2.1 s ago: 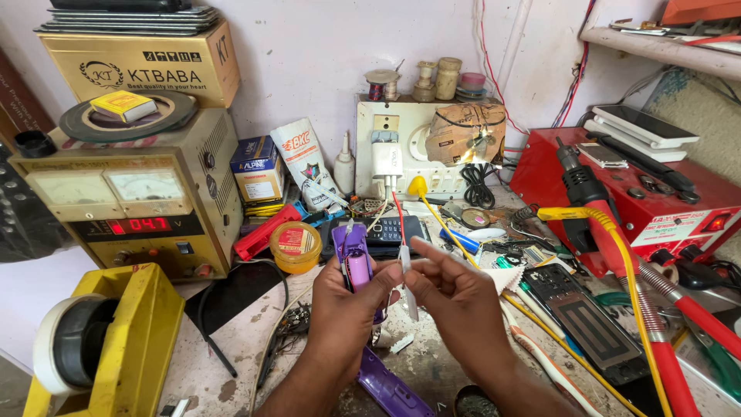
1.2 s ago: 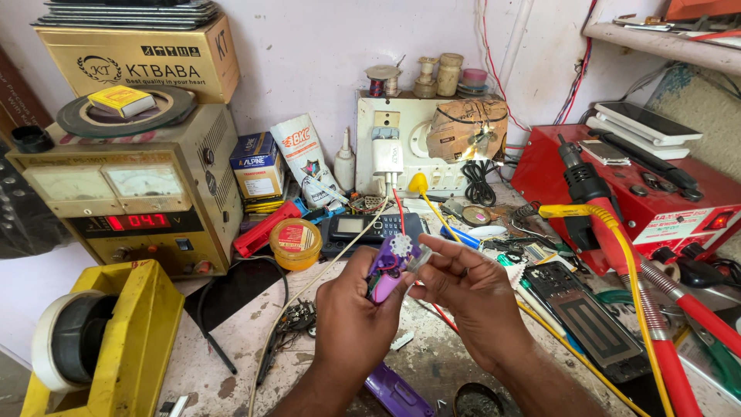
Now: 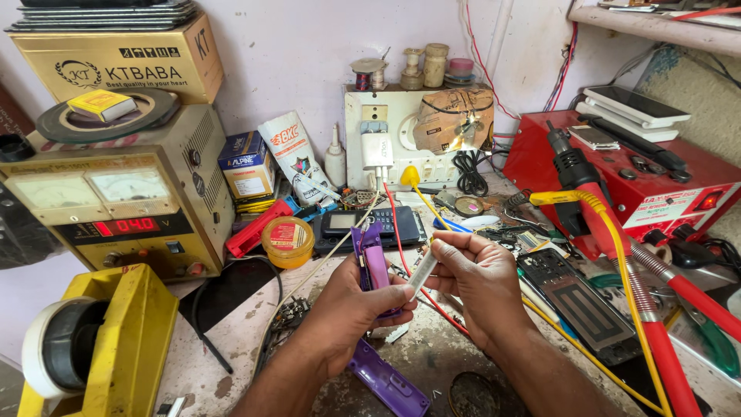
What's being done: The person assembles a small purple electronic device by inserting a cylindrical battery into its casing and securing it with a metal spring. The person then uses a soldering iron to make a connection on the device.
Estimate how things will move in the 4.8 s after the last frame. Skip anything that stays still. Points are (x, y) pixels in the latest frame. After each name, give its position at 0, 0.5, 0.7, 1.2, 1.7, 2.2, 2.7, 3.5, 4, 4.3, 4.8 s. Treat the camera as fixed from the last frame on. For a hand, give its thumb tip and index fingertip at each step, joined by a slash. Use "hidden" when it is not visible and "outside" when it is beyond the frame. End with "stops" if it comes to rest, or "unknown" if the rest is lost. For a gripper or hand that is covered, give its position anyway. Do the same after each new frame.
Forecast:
purple device casing with electronics: (369, 255) (367, 253) (377, 259) (382, 269) (412, 271) (408, 272) (402, 259) (416, 262) (415, 261) (420, 270) (419, 267)
pink cylindrical battery: (377, 269) (373, 267) (378, 268) (383, 276) (412, 280) (412, 282) (404, 266) (418, 271) (417, 269) (415, 283) (406, 275)
long white plastic light strip cover: (420, 275) (422, 270) (431, 284) (423, 296) (422, 301) (432, 290) (423, 261) (429, 273) hidden hidden hidden
left hand: (407, 288)/(394, 272) (404, 285)/(392, 270) (400, 291)/(395, 271) (385, 273)/(397, 267) (401, 285)/(413, 259) (417, 310)/(422, 271) (416, 291)/(411, 245) (431, 292)/(424, 256) (419, 295)/(406, 262) (420, 300)/(415, 269) (409, 287)/(388, 241)
right hand: (439, 243)/(433, 239) (448, 239)/(435, 230) (445, 286)/(434, 266) (444, 298)/(439, 289) (442, 303)/(436, 290) (439, 302)/(434, 284) (447, 262)/(457, 229) (441, 258)/(439, 226) (443, 265)/(448, 211) (430, 282)/(429, 232) (427, 269)/(439, 247)

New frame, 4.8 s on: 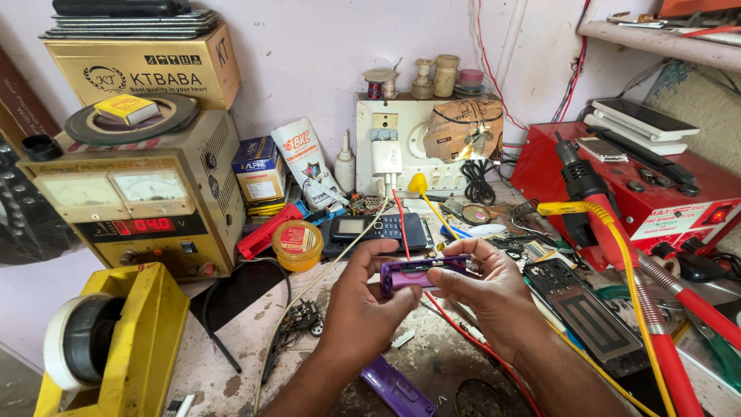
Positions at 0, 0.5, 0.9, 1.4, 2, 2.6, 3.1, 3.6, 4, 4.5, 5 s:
purple device casing with electronics: (426, 271) (412, 262) (399, 266) (401, 268) (427, 311) (427, 318) (420, 318) (420, 322) (419, 319) (413, 311) (413, 311)
pink cylindrical battery: (413, 279) (406, 265) (392, 263) (396, 263) (423, 306) (424, 310) (420, 310) (420, 313) (420, 311) (414, 303) (414, 304)
long white plastic light strip cover: hidden (407, 277) (393, 282) (394, 279) (412, 314) (412, 319) (409, 318) (409, 318) (407, 317) (403, 311) (404, 307)
left hand: (416, 291)/(396, 245) (398, 263)/(399, 239) (406, 268)/(403, 251) (399, 266)/(410, 257) (428, 304)/(438, 297) (430, 307)/(440, 297) (429, 306)/(438, 300) (429, 312)/(435, 306) (428, 309)/(435, 304) (423, 302)/(430, 296) (422, 304)/(425, 298)
right hand: (434, 273)/(446, 252) (429, 270)/(436, 260) (423, 276)/(430, 271) (419, 278)/(420, 272) (429, 281)/(419, 250) (435, 288)/(423, 268) (435, 299)/(419, 272) (431, 290)/(418, 272) (438, 281)/(419, 274) (431, 282)/(423, 264) (432, 291)/(422, 271)

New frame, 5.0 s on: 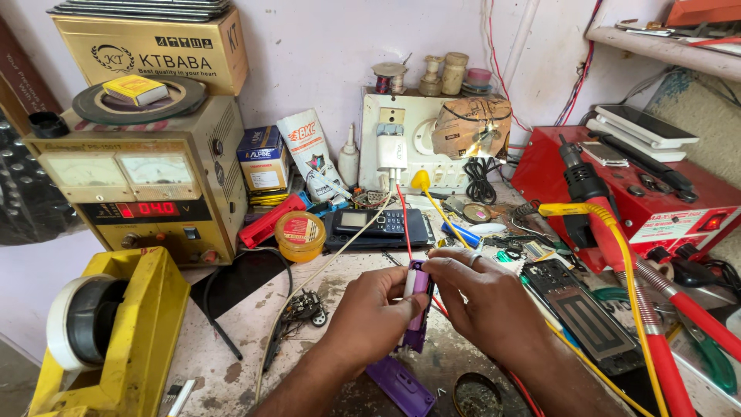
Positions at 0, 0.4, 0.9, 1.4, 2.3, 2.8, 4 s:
purple device casing with electronics: (417, 305) (421, 303) (422, 300) (422, 310) (416, 303) (381, 257) (417, 292)
pink cylindrical battery: (418, 298) (422, 294) (424, 293) (421, 306) (415, 296) (374, 252) (414, 299)
long white plastic light strip cover: (408, 301) (410, 299) (412, 299) (409, 310) (402, 304) (367, 261) (427, 302)
left hand: (426, 299)/(428, 293) (425, 304)/(427, 301) (425, 306)/(427, 299) (429, 307)/(438, 300) (418, 291)/(428, 288) (372, 243)/(374, 238) (417, 282)/(425, 282)
right hand: (437, 286)/(427, 266) (434, 275)/(429, 262) (428, 276)/(425, 268) (443, 277)/(430, 266) (438, 275)/(425, 256) (405, 309)/(406, 261) (452, 284)/(441, 252)

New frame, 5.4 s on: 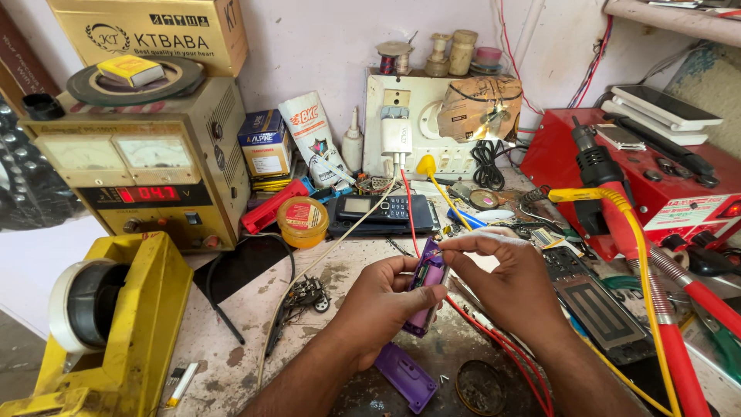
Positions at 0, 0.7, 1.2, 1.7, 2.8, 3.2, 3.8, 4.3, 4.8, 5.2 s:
purple device casing with electronics: (425, 286) (428, 288) (420, 275) (423, 273) (423, 267) (423, 266) (424, 261) stops
pink cylindrical battery: (427, 292) (430, 292) (424, 282) (426, 277) (425, 272) (426, 269) stops
left hand: (443, 291)/(441, 272) (444, 295)/(442, 277) (436, 280)/(432, 262) (438, 279)/(436, 257) (438, 277)/(435, 251) (439, 276)/(437, 251) (437, 275)/(437, 247) (436, 281)/(439, 247) (437, 285)/(441, 249) (435, 279)/(440, 249)
right hand: (449, 260)/(445, 252) (443, 263)/(441, 248) (438, 258)/(438, 249) (438, 261)/(437, 251) (434, 256)/(433, 243) (434, 254)/(434, 242) (440, 258)/(441, 240) (441, 266)/(457, 227) (446, 271)/(456, 229) (442, 264)/(445, 247)

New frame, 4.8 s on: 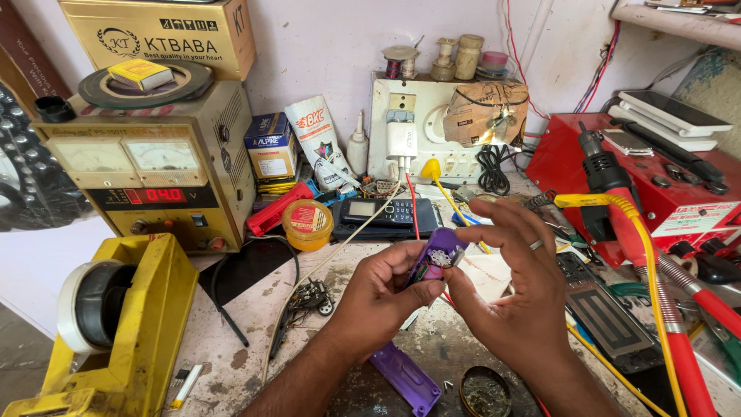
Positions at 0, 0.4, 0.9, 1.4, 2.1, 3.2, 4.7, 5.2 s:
purple device casing with electronics: (437, 257) (433, 260) (434, 263) (432, 264) (430, 257) (385, 235) (424, 268) (423, 269)
pink cylindrical battery: (433, 273) (433, 269) (433, 270) (431, 270) (430, 268) (383, 243) (428, 276) (426, 280)
left hand: (443, 288)/(447, 252) (441, 282)/(445, 252) (444, 283)/(446, 252) (442, 282)/(443, 250) (442, 282)/(447, 247) (395, 242)/(396, 224) (439, 287)/(441, 255) (436, 293)/(437, 254)
right hand: (451, 274)/(462, 233) (448, 267)/(451, 250) (447, 261)/(449, 249) (451, 263)/(443, 246) (448, 266)/(442, 249) (444, 278)/(439, 252) (464, 261)/(437, 241) (442, 267)/(434, 252)

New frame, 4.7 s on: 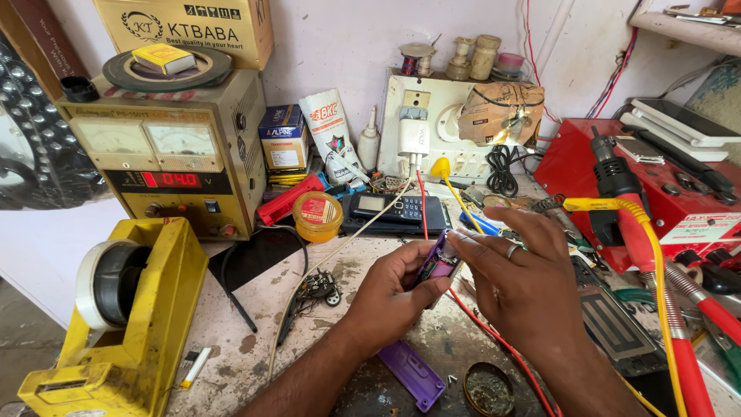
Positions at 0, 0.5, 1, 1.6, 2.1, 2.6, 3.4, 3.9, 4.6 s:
purple device casing with electronics: (437, 264) (435, 265) (428, 273) (433, 276) (432, 269) (430, 271) (431, 267) (426, 265) (396, 259)
pink cylindrical battery: (440, 272) (433, 277) (432, 288) (424, 309) (416, 329) stops
small round silver reflector: (450, 244) (447, 248) (436, 253) (441, 257) (441, 257) (438, 256) (438, 259) (431, 252) (390, 230)
left hand: (450, 284)/(453, 253) (447, 290)/(449, 251) (433, 261)/(447, 251) (445, 277)/(456, 249) (443, 275)/(456, 255) (449, 290)/(456, 247) (452, 277)/(457, 252) (437, 270)/(445, 253) (398, 241)/(404, 234)
right hand: (477, 259)/(452, 238) (455, 264)/(448, 248) (451, 272)/(442, 259) (448, 279)/(445, 256) (456, 271)/(449, 256) (455, 271)/(449, 260) (451, 272)/(451, 260) (517, 229)/(511, 205) (451, 316)/(452, 284)

